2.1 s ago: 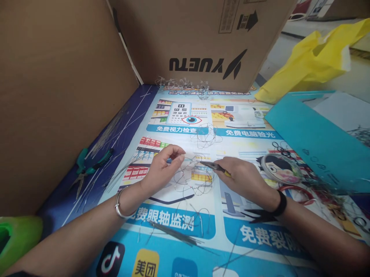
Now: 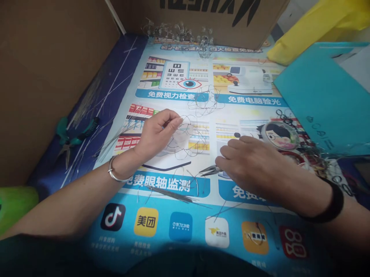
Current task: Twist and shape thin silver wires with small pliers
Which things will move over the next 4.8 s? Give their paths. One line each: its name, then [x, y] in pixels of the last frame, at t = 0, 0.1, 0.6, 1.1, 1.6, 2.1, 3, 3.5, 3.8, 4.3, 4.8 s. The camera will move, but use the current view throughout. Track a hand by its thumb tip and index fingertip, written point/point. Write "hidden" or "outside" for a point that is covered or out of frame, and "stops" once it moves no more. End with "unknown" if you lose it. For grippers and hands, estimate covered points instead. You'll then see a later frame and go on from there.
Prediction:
yellow-handled needle-nose pliers: [213, 169] [211, 170] [210, 171] [215, 164] [217, 158] [219, 152] [230, 136] [222, 140] [217, 145] [214, 147] [207, 161]
looped silver wire frame: [191, 139] [191, 139] [191, 140] [191, 139] [193, 136] [192, 135] [200, 129] stops
thin silver wire strand: hidden hidden hidden hidden hidden hidden [203, 138] [202, 146] [204, 148] [196, 128] [194, 135]
left hand: [182, 119]/[179, 125] [183, 121]/[180, 126] [183, 123]/[181, 128] [185, 124]/[184, 125] [185, 125]/[184, 120] [180, 119]/[180, 117] [194, 137]/[192, 138] [198, 144]/[197, 135] [202, 145]/[206, 147] [183, 125]/[191, 129] [183, 128]/[188, 132]
right hand: [227, 163]/[231, 172] [226, 163]/[228, 172] [224, 162]/[226, 170] [227, 156]/[226, 160] [230, 151]/[229, 155] [234, 147]/[235, 151] [221, 142]/[223, 146] [210, 149]/[212, 156] [206, 152]/[211, 160] [209, 155]/[200, 165] [200, 166]/[196, 180]

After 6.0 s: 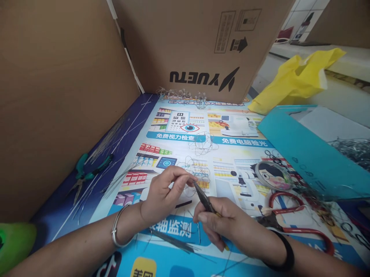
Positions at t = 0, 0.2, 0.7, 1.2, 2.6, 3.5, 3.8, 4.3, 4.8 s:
yellow-handled needle-nose pliers: [206, 203] [205, 205] [206, 202] [206, 201] [207, 198] [210, 195] stops
left hand: [186, 177]/[192, 178] [183, 171]/[187, 176] [185, 174]/[192, 174] [186, 176]/[194, 175] [188, 181]/[189, 181] [191, 175]/[186, 175] [190, 175]/[187, 176] [188, 179]/[188, 181] [190, 183]/[191, 185]
right hand: [197, 213]/[197, 221] [194, 215]/[197, 223] [199, 208]/[205, 225] [198, 207]/[204, 222] [199, 205]/[207, 214] [202, 202]/[212, 210] [202, 201]/[214, 214] [201, 200]/[212, 213] [200, 199]/[207, 215]

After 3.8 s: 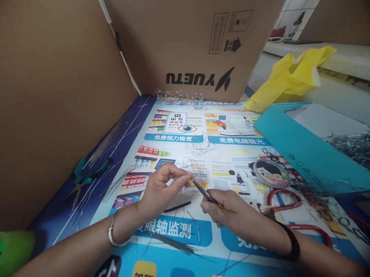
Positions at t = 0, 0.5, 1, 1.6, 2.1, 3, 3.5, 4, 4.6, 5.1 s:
thin silver wire strand: [191, 179] [192, 178] [194, 178] [191, 182] [191, 191] [192, 179] [190, 178] stops
left hand: [188, 176]/[185, 176] [186, 180]/[186, 182] [188, 184]/[189, 186] [187, 180]/[185, 179] [189, 183]/[187, 183] [187, 177]/[185, 176] [184, 177]/[184, 175] stops
right hand: [200, 202]/[213, 214] [199, 200]/[211, 213] [199, 199]/[206, 215] [200, 204]/[210, 212] [204, 209]/[215, 216] [199, 201]/[213, 212] [201, 199]/[211, 217] [197, 198]/[208, 211] stops

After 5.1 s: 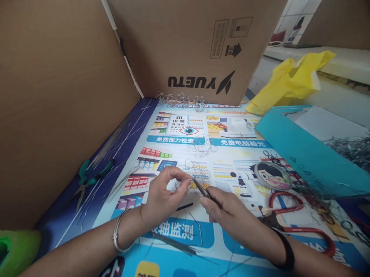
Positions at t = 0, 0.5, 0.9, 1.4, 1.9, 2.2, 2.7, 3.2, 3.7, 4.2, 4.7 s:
yellow-handled needle-nose pliers: [206, 194] [205, 194] [204, 193] [202, 192] [204, 195] [207, 199] [213, 205] [214, 195] [211, 195] [207, 205] [206, 203]
thin silver wire strand: [191, 178] [191, 178] [191, 178] [190, 177] [192, 180] [192, 185] [194, 193] [197, 181] [196, 181] [195, 186] [195, 186]
left hand: [185, 180]/[184, 178] [185, 179]/[184, 177] [185, 179]/[184, 178] [185, 184]/[190, 182] [186, 183]/[193, 181] [186, 187]/[193, 189] [185, 191]/[195, 194] [190, 179]/[193, 185] [190, 178]/[191, 181] [192, 179]/[192, 180] [194, 183]/[194, 183]
right hand: [200, 198]/[209, 210] [200, 197]/[210, 211] [199, 197]/[208, 208] [198, 197]/[208, 211] [200, 199]/[209, 212] [204, 205]/[216, 218] [211, 212]/[220, 220] [211, 201]/[223, 217] [208, 200]/[218, 216] [202, 208]/[208, 228] [201, 207]/[207, 226]

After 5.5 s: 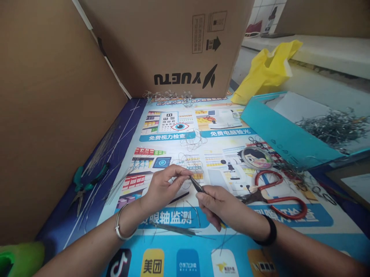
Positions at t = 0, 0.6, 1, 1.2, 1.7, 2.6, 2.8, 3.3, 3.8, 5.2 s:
yellow-handled needle-nose pliers: [199, 189] [198, 192] [198, 192] [199, 190] [199, 189] [200, 190] [200, 191] [201, 191] [214, 180] [216, 147]
thin silver wire strand: [190, 176] [187, 181] [187, 179] [188, 176] [188, 176] [188, 180] [187, 181] [187, 180] [192, 171] [192, 151]
left hand: [186, 176]/[190, 174] [186, 177]/[187, 179] [189, 176]/[185, 176] [186, 174]/[185, 173] [187, 176]/[182, 176] [186, 180]/[187, 179] [184, 180]/[187, 181] [188, 179]/[183, 176] [182, 172]/[184, 167] [178, 149]/[178, 151]
right hand: [196, 193]/[206, 210] [194, 198]/[208, 211] [195, 198]/[207, 213] [195, 195]/[207, 212] [195, 193]/[207, 211] [200, 197]/[212, 205] [200, 199]/[212, 205] [200, 199]/[213, 205] [207, 191]/[215, 196] [205, 149]/[207, 152]

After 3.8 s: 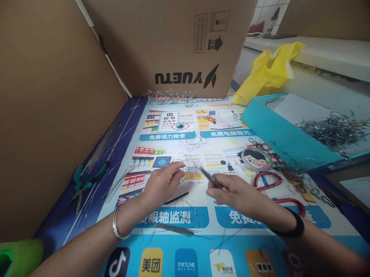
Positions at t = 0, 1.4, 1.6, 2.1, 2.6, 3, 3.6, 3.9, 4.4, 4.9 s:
yellow-handled needle-nose pliers: [213, 180] [216, 147] [218, 146] [217, 147] stops
thin silver wire strand: [192, 172] [192, 152] [191, 153] [194, 156] stops
left hand: [181, 172]/[184, 167] [178, 148]/[178, 150] [174, 153]/[174, 154] [179, 164]/[181, 167] [181, 168]/[180, 172] [179, 168]/[177, 173] [183, 169]/[180, 173] [180, 170]/[181, 172] [177, 165]/[185, 156] [177, 166]/[184, 167]
right hand: [207, 191]/[214, 197] [205, 150]/[207, 153] [210, 148]/[212, 151] [208, 148]/[210, 152] [206, 148]/[209, 152] [206, 148]/[209, 152] [205, 150]/[207, 153] stops

